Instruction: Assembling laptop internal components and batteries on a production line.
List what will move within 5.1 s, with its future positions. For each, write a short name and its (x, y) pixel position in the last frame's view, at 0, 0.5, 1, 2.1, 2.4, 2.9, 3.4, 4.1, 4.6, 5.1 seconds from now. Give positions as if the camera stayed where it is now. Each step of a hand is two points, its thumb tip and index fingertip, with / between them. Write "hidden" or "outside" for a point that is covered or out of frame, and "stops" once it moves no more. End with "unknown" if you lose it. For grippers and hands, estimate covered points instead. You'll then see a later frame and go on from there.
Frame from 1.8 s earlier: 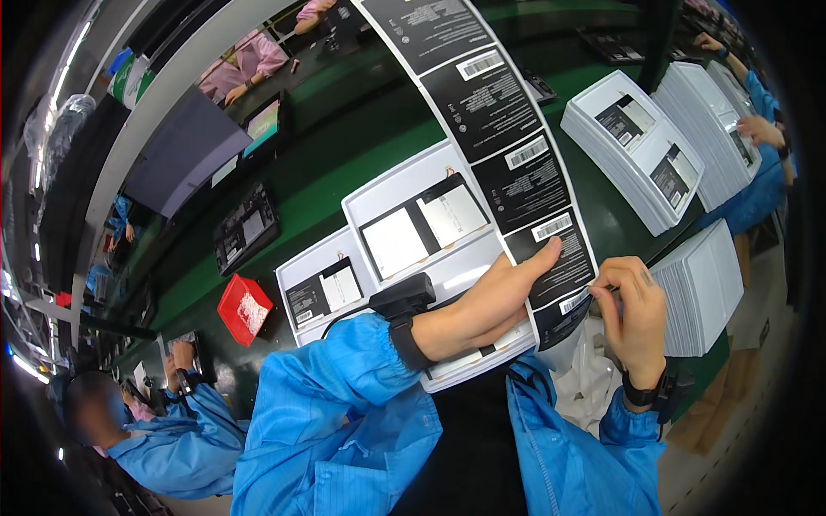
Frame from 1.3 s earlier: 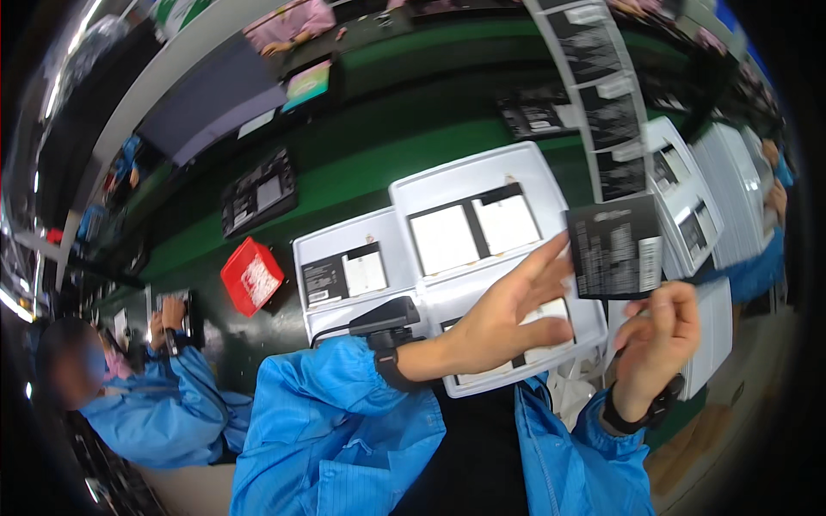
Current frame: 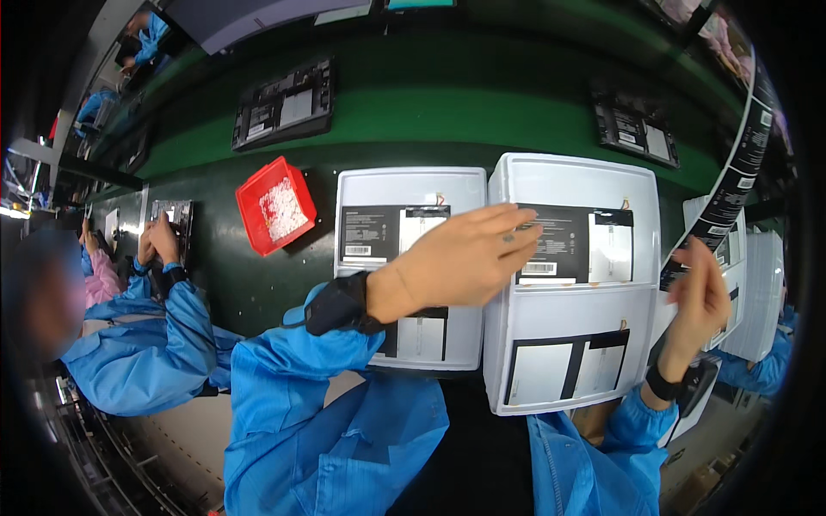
strip of black barcode labels: (732, 191) (726, 189) (721, 209) (725, 184) (725, 184) (725, 184) (725, 184) (725, 184) (725, 184) (718, 233)
black barcode label: (552, 245) (555, 235) (555, 235) (555, 235) (555, 235) (555, 235) (555, 235) (482, 209) (357, 220) (367, 233)
black barcode label: (676, 268) (690, 327) (686, 360) (590, 359) (546, 394) (550, 363) (561, 361) (482, 362) (359, 317) (370, 330)
black barcode label: (705, 239) (707, 274) (711, 306) (704, 236) (704, 236) (704, 236) (704, 236) (704, 236) (704, 236) (698, 305)
black barcode label: (723, 210) (731, 200) (739, 226) (728, 189) (728, 189) (728, 189) (728, 189) (728, 189) (728, 189) (723, 241)
white tray with two batteries: (574, 286) (574, 286) (574, 286) (574, 286) (574, 286) (574, 286) (574, 286) (543, 270) (396, 256) (407, 268)
left hand: (511, 276)/(532, 245) (712, 310)/(710, 282) (721, 335)/(721, 328) (578, 377)/(584, 369) (522, 398)/(529, 380) (483, 365)/(504, 352) (520, 423)/(550, 375) (430, 301)/(427, 273) (323, 272)/(324, 258) (485, 308)/(502, 254)
right hand: (691, 256)/(690, 239) (713, 321)/(718, 311) (710, 362)/(721, 354) (605, 408)/(613, 390) (565, 396)/(568, 392) (572, 370)/(567, 371) (645, 346)/(653, 331) (651, 354)/(651, 338) (714, 264)/(720, 246) (696, 343)/(689, 341)

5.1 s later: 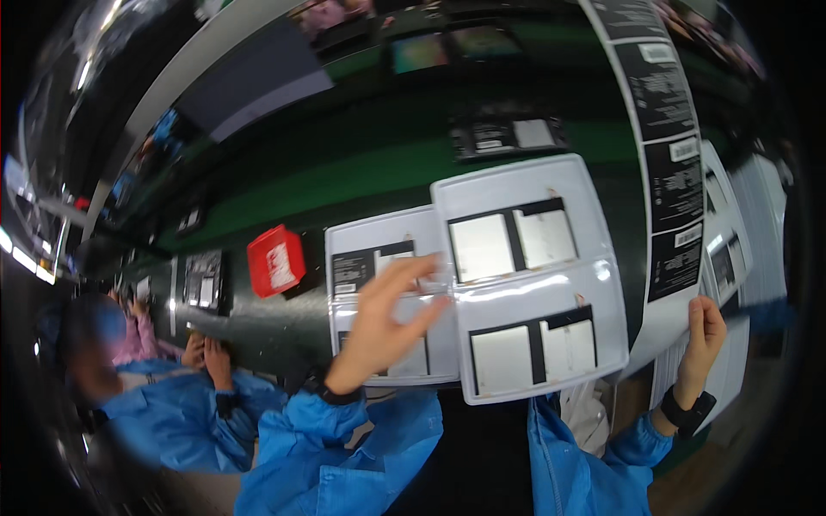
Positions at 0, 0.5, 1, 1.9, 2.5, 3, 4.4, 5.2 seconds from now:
strip of black barcode labels: (674, 181) (617, 158) (622, 174) (648, 139) (648, 139) (648, 139) (650, 166) (649, 100)
black barcode label: (675, 261) (644, 366) (630, 369) (497, 321) (485, 243) (468, 242) (485, 246) (485, 246)
black barcode label: (675, 183) (647, 323) (636, 322) (640, 235) (640, 235) (640, 235) (651, 343) (539, 380)
left hand: (436, 309)/(437, 260) (642, 313)/(644, 312) (638, 315)/(643, 315) (511, 315)/(515, 311) (427, 245)/(430, 224) (452, 266)/(470, 250) (668, 265)/(676, 259) (504, 384)/(513, 362)
right hand: (695, 302)/(688, 303) (653, 375)/(667, 364) (648, 361)/(657, 360) (561, 301)/(559, 278) (526, 239)/(529, 246) (560, 228)/(560, 224) (704, 340)/(710, 343) (559, 372)/(562, 375)

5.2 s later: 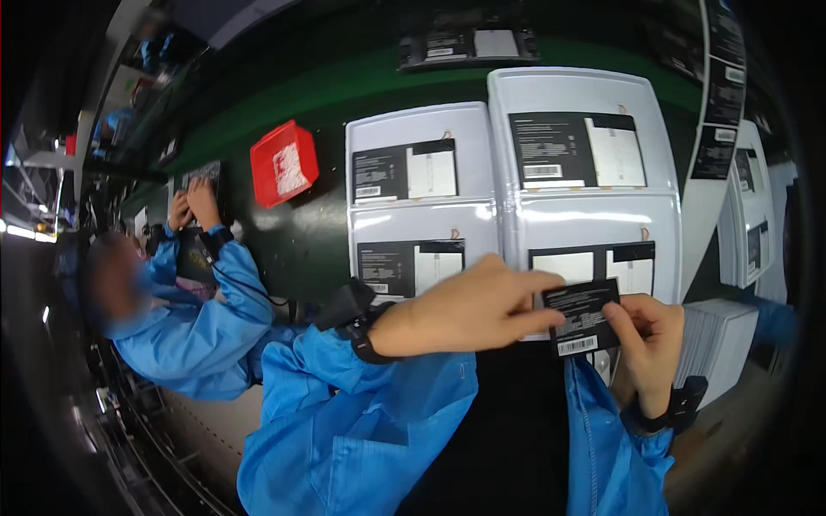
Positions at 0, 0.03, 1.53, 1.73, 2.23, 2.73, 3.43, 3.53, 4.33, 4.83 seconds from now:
black barcode label: (552, 150) (552, 150) (528, 142) (377, 140) (375, 181) stops
black barcode label: (583, 317) (585, 313) (554, 299) (408, 277) (385, 278) (382, 268) stops
white tray with two batteries: (590, 193) (590, 193) (596, 196) (464, 185) (419, 213) stops
open black laptop chassis: (467, 44) (467, 44) (467, 44) (467, 44) (467, 44) (416, 44) (424, 25) (424, 23) (558, 262) (558, 278)
black tweezers: hidden hidden hidden hidden hidden hidden hidden hidden (697, 228) (660, 237)
left hand: (557, 318)/(563, 293) (544, 305)/(551, 278) (499, 234)/(476, 184) (370, 220)/(354, 193) (350, 230)/(341, 207) (370, 78)/(349, 85) (371, 38)/(381, 45) (362, 36)/(375, 43) (478, 273)/(441, 201) (563, 222)/(561, 213)
right hand: (608, 312)/(609, 315) (606, 307)/(606, 311) (712, 245)/(708, 235) (596, 263)/(595, 236) (625, 224)/(621, 209) (654, 209)/(649, 199) (648, 218)/(648, 203) (663, 212)/(663, 198) (720, 231)/(709, 204) (626, 246)/(632, 217)

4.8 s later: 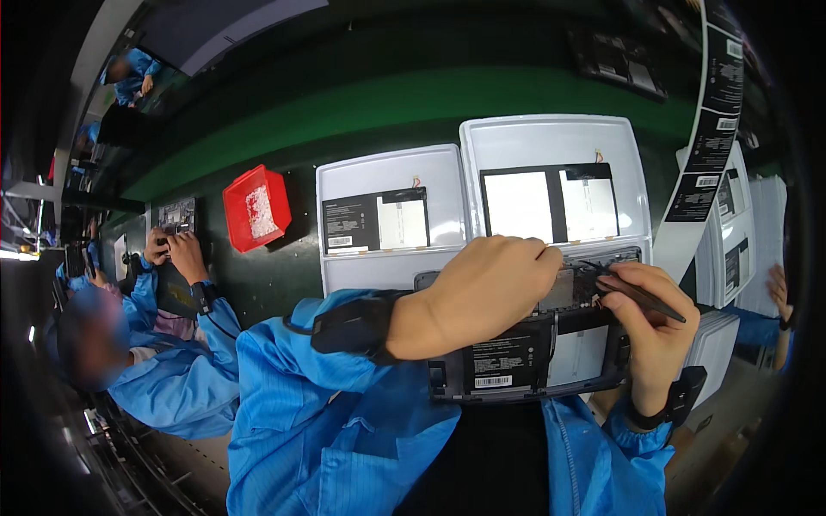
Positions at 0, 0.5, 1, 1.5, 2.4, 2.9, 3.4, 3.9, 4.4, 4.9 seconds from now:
open black laptop chassis: (536, 325) (526, 312) (527, 310) (526, 312) (518, 323) (523, 322) (519, 314) (523, 319) stops
black tweezers: (639, 294) (598, 290) (595, 293) (603, 297) (616, 283) (619, 278) (615, 277) (611, 275) (599, 279) (614, 276)
left hand: (543, 274)/(541, 264) (524, 288)/(530, 265) (521, 288)/(531, 262) (521, 290)/(533, 272) (525, 285)/(527, 259) (537, 281)/(538, 264) (536, 271)/(535, 255) (522, 295)/(541, 267) (513, 298)/(533, 271) (515, 296)/(533, 270)
right hand: (605, 301)/(613, 274) (575, 293)/(583, 270) (570, 293)/(577, 274) (579, 299)/(586, 282) (598, 280)/(601, 264) (598, 278)/(599, 265) unknown

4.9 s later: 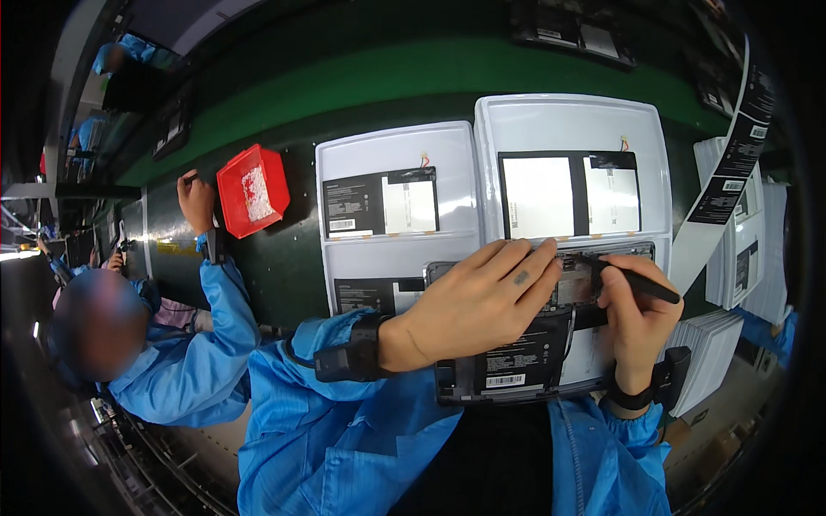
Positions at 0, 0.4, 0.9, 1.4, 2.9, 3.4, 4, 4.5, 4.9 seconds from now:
open black laptop chassis: (542, 324) (532, 326) (404, 75) (373, 46) (377, 31) (377, 31) hidden hidden hidden
open black laptop chassis: (574, 32) (574, 32) (574, 32) (574, 32) (577, 306) (589, 354) (577, 349) (555, 340) (562, 337)
black tweezers: (632, 279) (623, 282) (674, 307) (639, 290) (680, 335) (653, 325) (625, 303) (624, 312) (620, 311)
left hand: (529, 293)/(550, 266) (434, 315)/(422, 274) (287, 114)/(300, 105) (324, 46)/(313, 44) (424, 296)/(434, 269) (558, 302)/(556, 261) (562, 286)/(566, 270) (555, 297)/(567, 274) (552, 296)/(566, 273)
right hand: (601, 276)/(604, 260) (591, 280)/(598, 263) (656, 305)/(665, 288) (623, 287)/(628, 279) (666, 325)/(676, 313) (627, 325)/(638, 305) (602, 302)/(610, 282) (597, 304)/(608, 290) (591, 302)/(603, 288)

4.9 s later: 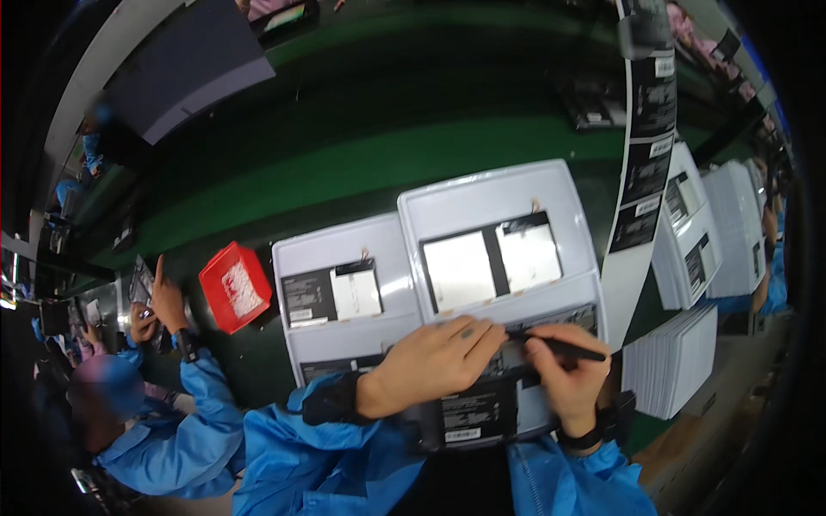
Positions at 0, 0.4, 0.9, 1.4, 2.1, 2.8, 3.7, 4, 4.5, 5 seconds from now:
open black laptop chassis: (501, 381) (496, 385) (505, 389) (515, 407) (492, 392) (496, 385) stops
black tweezers: (560, 347) (571, 347) (554, 353) (565, 356) (581, 344) (579, 339) (576, 331) (577, 329) (565, 342) (580, 335)
left hand: (492, 348)/(500, 326) (494, 353)/(505, 328) (486, 351)/(496, 334) (452, 339)/(463, 328) (472, 353)/(472, 328) (504, 342)/(502, 326) (505, 327)/(502, 314) (490, 352)/(510, 325) (485, 365)/(500, 333) (485, 360)/(501, 336)
right hand: (531, 346)/(539, 331) (539, 346)/(544, 334) (522, 354)/(527, 338) (538, 362)/(541, 342) (562, 347)/(566, 331) (558, 340)/(559, 326) (552, 331)/(553, 319) (552, 329)/(553, 318) (539, 341)/(543, 326) (554, 334)/(556, 322)

